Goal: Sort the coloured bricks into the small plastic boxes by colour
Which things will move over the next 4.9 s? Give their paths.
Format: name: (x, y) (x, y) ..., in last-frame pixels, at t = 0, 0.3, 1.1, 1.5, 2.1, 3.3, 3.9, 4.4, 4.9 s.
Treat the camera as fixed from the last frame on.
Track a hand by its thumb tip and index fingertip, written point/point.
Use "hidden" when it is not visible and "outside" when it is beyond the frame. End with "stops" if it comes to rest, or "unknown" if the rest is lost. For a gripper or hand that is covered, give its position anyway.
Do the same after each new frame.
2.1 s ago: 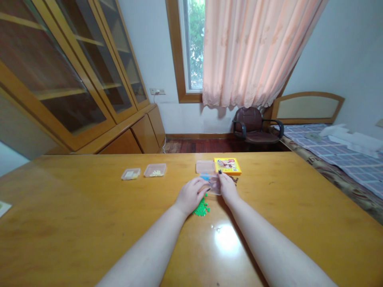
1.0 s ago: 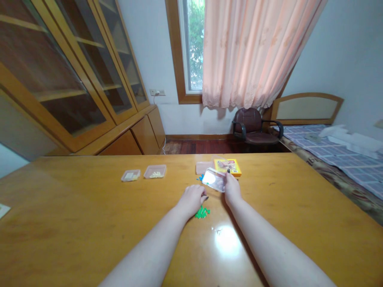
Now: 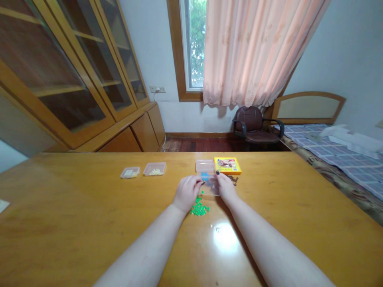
pile of small green bricks: (200, 208) (200, 208) (200, 208) (200, 208) (203, 206) hidden (206, 197) (206, 198) (202, 200)
left hand: (200, 182)/(200, 181) (196, 181)/(197, 180) (198, 187)/(196, 192) (188, 176)/(189, 176) (203, 197)/(194, 182) (207, 198)/(211, 197) (206, 197)/(206, 195) (206, 198)/(205, 196) (199, 186)/(201, 183)
right hand: (218, 173)/(213, 178) (222, 171)/(217, 176) (223, 171)/(218, 175) (217, 173)/(213, 177) (225, 170)/(220, 173) stops

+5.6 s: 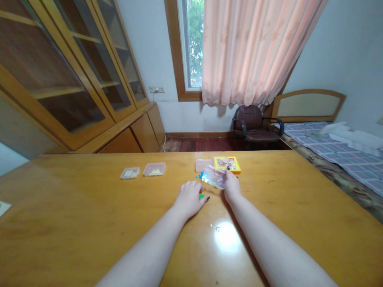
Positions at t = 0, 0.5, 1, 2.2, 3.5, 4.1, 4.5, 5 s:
clear plastic box: (214, 177) (214, 177) (214, 177) (214, 177) (214, 178) (209, 182) (207, 184) (211, 180)
left hand: (206, 197)/(202, 193) (202, 191)/(201, 193) (204, 195)/(202, 194) (208, 201)/(195, 184) (195, 190)/(195, 191) (188, 177)/(190, 178) (196, 181)/(198, 180) (193, 188)/(189, 190)
right hand: (226, 169)/(220, 170) (226, 170)/(219, 171) (226, 170)/(219, 171) (226, 169)/(220, 171) (227, 170)/(220, 171) (219, 171)/(215, 176) (216, 173)/(212, 178) (222, 170)/(217, 174)

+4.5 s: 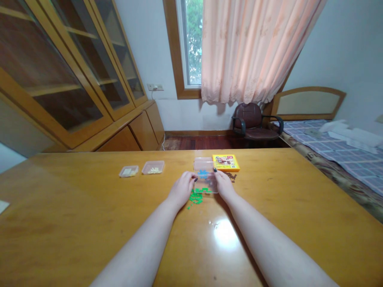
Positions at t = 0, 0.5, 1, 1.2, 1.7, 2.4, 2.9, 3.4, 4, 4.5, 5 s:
left hand: (194, 180)/(196, 179) (191, 186)/(188, 188) (189, 184)/(188, 188) (189, 179)/(188, 184) (190, 185)/(186, 188) (187, 184)/(185, 187) (199, 183)/(199, 177) (189, 213)/(183, 203) (192, 192)/(189, 195) (192, 189)/(190, 192) (191, 189)/(189, 191)

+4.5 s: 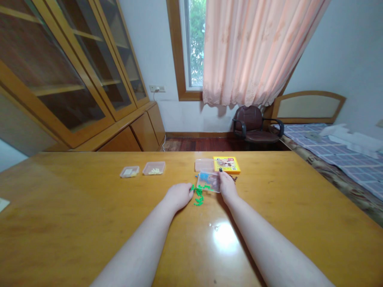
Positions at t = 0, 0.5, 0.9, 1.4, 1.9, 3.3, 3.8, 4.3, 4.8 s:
left hand: (193, 191)/(190, 193) (192, 190)/(189, 193) (192, 191)/(190, 193) (191, 190)/(190, 193) (190, 191)/(189, 193) (198, 185)/(197, 188) (189, 179)/(191, 178) (195, 190)/(190, 190) (196, 191)/(192, 187)

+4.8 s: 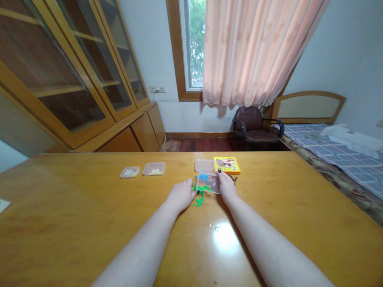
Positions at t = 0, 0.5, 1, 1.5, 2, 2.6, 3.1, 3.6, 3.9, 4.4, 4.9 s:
left hand: (196, 192)/(192, 187) (196, 189)/(193, 188) (196, 188)/(193, 186) (196, 188)/(193, 187) (195, 189)/(194, 187) (196, 190)/(198, 186) (194, 189)/(195, 188) (191, 181)/(192, 180) (191, 181)/(194, 174) (187, 183)/(189, 182) (187, 184)/(184, 183)

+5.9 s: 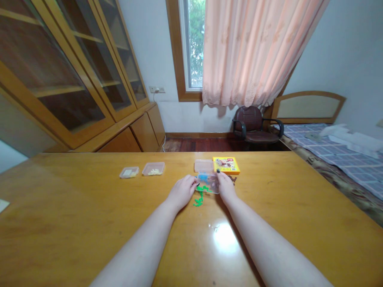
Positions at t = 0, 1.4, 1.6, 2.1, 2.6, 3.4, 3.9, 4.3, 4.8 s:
left hand: (197, 185)/(198, 185) (192, 187)/(191, 186) (192, 187)/(191, 188) (193, 186)/(191, 187) (193, 187)/(192, 187) (194, 185)/(193, 189) (192, 183)/(192, 185) (200, 185)/(200, 176) (199, 189)/(199, 178)

